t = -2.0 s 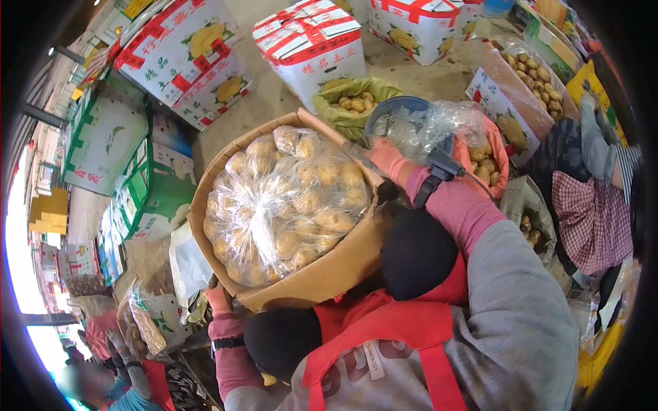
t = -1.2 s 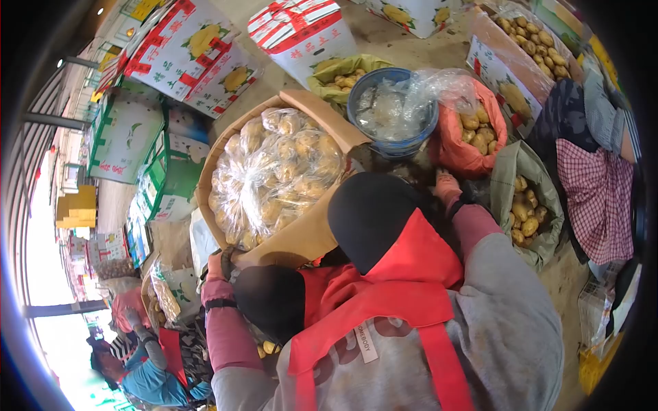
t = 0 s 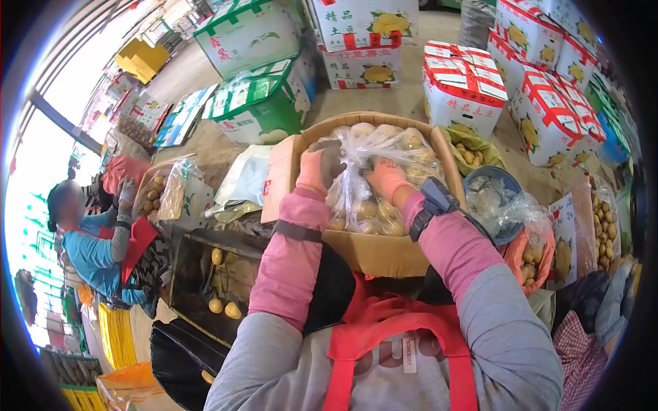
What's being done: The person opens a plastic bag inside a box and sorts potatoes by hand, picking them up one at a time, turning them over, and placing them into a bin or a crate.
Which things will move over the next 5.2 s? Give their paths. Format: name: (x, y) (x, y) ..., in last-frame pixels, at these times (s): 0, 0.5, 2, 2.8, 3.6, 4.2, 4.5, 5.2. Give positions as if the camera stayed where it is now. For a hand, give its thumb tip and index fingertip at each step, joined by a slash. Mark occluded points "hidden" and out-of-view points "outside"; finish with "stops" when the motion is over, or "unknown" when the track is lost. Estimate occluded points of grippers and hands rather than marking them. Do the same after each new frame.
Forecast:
clear plastic liner bag: (370, 177) (369, 176) (352, 179) (363, 173) (357, 185) (356, 197) (361, 217) (372, 199)
left hand: (343, 164)/(340, 151) (373, 180)/(357, 151) (288, 187)/(290, 180) (233, 208)/(233, 201) (257, 180)/(257, 180) (295, 228)/(291, 208) (300, 260)/(300, 247) (284, 254)/(289, 243)
right hand: (359, 173)/(373, 163) (385, 156)/(386, 165) (381, 134)/(382, 127) (492, 145)/(485, 141) (403, 219)/(400, 203) (389, 245)/(378, 222) (422, 286)/(416, 279) (488, 252)/(479, 242)

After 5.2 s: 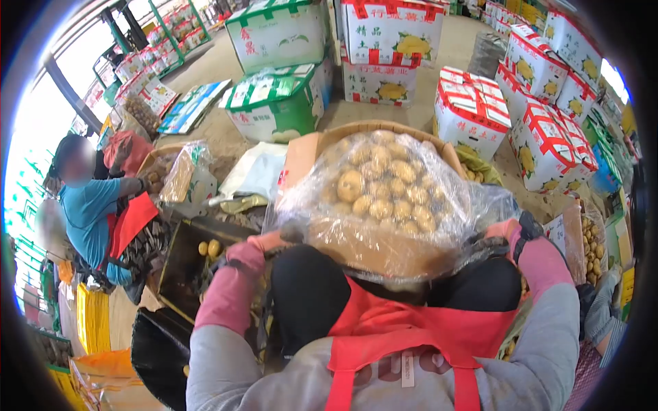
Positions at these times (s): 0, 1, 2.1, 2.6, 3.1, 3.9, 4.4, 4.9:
brown cardboard box of potatoes: (380, 200) (380, 200) (380, 200) (380, 200) (380, 200) (372, 194) (386, 202) (400, 197)
left hand: (296, 247)/(301, 237) (279, 189)/(269, 164) (320, 141)/(310, 134) (315, 139)/(319, 130) (311, 144)/(312, 142) (295, 212)/(297, 209) (307, 244)/(304, 236) (253, 219)/(245, 210)
right hand: (489, 259)/(480, 250) (507, 187)/(485, 186) (450, 155)/(444, 126) (454, 143)/(458, 141) (467, 176)/(459, 178) (437, 177)/(438, 158) (371, 212)/(369, 205) (398, 221)/(400, 209)

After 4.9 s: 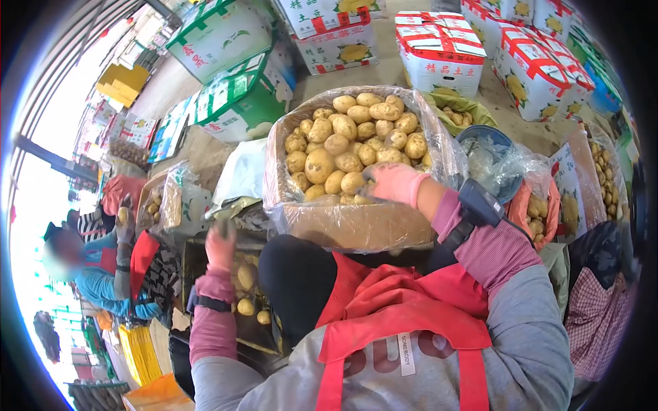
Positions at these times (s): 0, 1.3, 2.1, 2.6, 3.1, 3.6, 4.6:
brown cardboard box of potatoes: (360, 166) (346, 170) (353, 180) (350, 185) (361, 196) (363, 194) (366, 188)
clear plastic liner bag: (360, 162) (348, 167) (353, 180) (352, 183) (360, 196) (362, 194) (366, 189)
left hand: (231, 225)/(224, 219) (348, 222)/(348, 220) (392, 237)/(394, 224) (392, 243)/(395, 234) (369, 273)/(374, 264) (367, 295)/(364, 292) (395, 289)/(390, 288)
right hand: (361, 194)/(367, 178) (372, 234)/(374, 216) (404, 230)/(403, 216) (397, 236)/(401, 226) (387, 272)/(388, 260) (379, 269)/(382, 251) (388, 271)/(386, 251)

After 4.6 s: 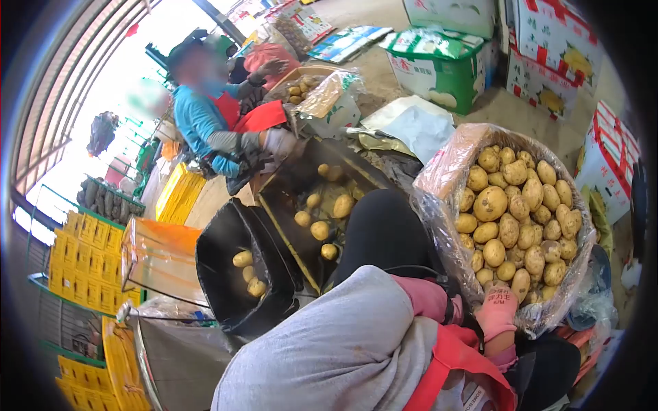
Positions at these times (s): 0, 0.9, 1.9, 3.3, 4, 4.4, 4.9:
round speckled potato: (518, 207) (518, 207) (522, 200) (473, 225) (475, 214) (483, 227) (485, 227)
oval yellow potato: (509, 230) (509, 230) hidden (494, 197) (498, 185) (503, 194) (503, 195)
long potato with a dark patch: (520, 285) (520, 285) (520, 285) (520, 285) hidden hidden (523, 226)
left hand: (463, 324)/(458, 319) (488, 156)/(491, 162) (528, 195)/(536, 181) (486, 213)/(500, 198) (490, 175)/(511, 186) (494, 181)/(516, 193) (490, 172)/(520, 185)
right hand: (478, 306)/(489, 289) (503, 274)/(512, 257) (533, 222)/(547, 204) (506, 265)/(517, 252) (481, 278)/(488, 264) (481, 277)/(491, 269) (515, 253)/(539, 213)

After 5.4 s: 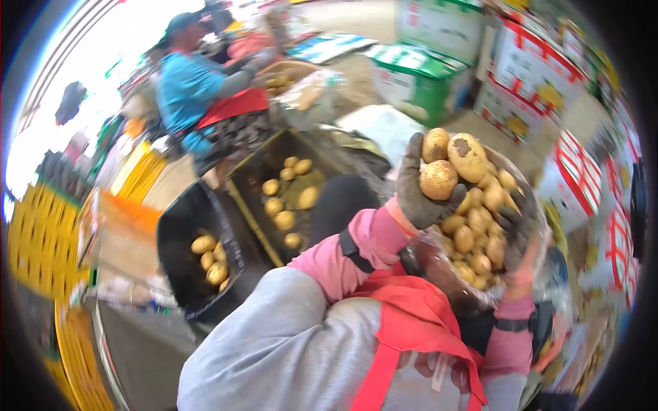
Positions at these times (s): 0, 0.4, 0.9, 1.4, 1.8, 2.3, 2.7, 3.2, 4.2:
round speckled potato: (438, 180) (171, 181) (93, 329) hidden hidden hidden hidden hidden hidden
oval yellow potato: (436, 145) (145, 169) (84, 337) hidden hidden hidden hidden hidden hidden
long potato with a dark patch: (468, 157) (144, 159) hidden hidden hidden hidden hidden hidden hidden
round mud-stained potato: (463, 238) (463, 238) (463, 238) (463, 238) (467, 237) (477, 228) (456, 227) (450, 204) (446, 198)
large speckled potato: hidden hidden hidden hidden hidden hidden (501, 222) (473, 171) (462, 165)
left hand: (413, 133)/(455, 139) (135, 188)/(154, 143) (79, 332)/(79, 323) (316, 135)/(319, 116) (468, 238)/(472, 224) (480, 200)/(487, 205) (469, 193)/(474, 202) (454, 162)/(474, 170) (453, 156)/(470, 167)
right hand: (526, 215)/(525, 189) (543, 232)/(530, 211) (526, 210)/(516, 193) (541, 222)/(532, 214) (522, 250)/(526, 232) (493, 226)/(500, 203) (492, 220)/(498, 212) (476, 271)/(479, 256) (473, 221)/(480, 205)

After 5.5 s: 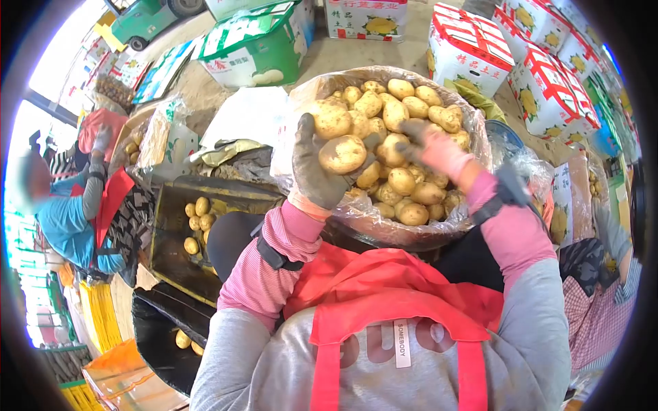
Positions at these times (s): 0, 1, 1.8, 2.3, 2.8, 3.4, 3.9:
round mud-stained potato: (342, 154) (318, 151) outside hidden hidden hidden hidden
large speckled potato: (331, 119) (293, 108) hidden hidden hidden hidden hidden
plump yellow potato: (395, 150) (340, 101) hidden hidden hidden hidden hidden
oblong tan potato: hidden hidden hidden hidden (391, 149) (349, 106) (337, 98)
left hand: (299, 118)/(340, 109) (259, 121)/(317, 91) unknown
right hand: (401, 150)/(402, 127) (385, 121)/(381, 73) (406, 127)/(397, 123) (429, 134)/(417, 120) (408, 153)/(410, 139) (360, 126)/(361, 100) (372, 94)/(375, 81)

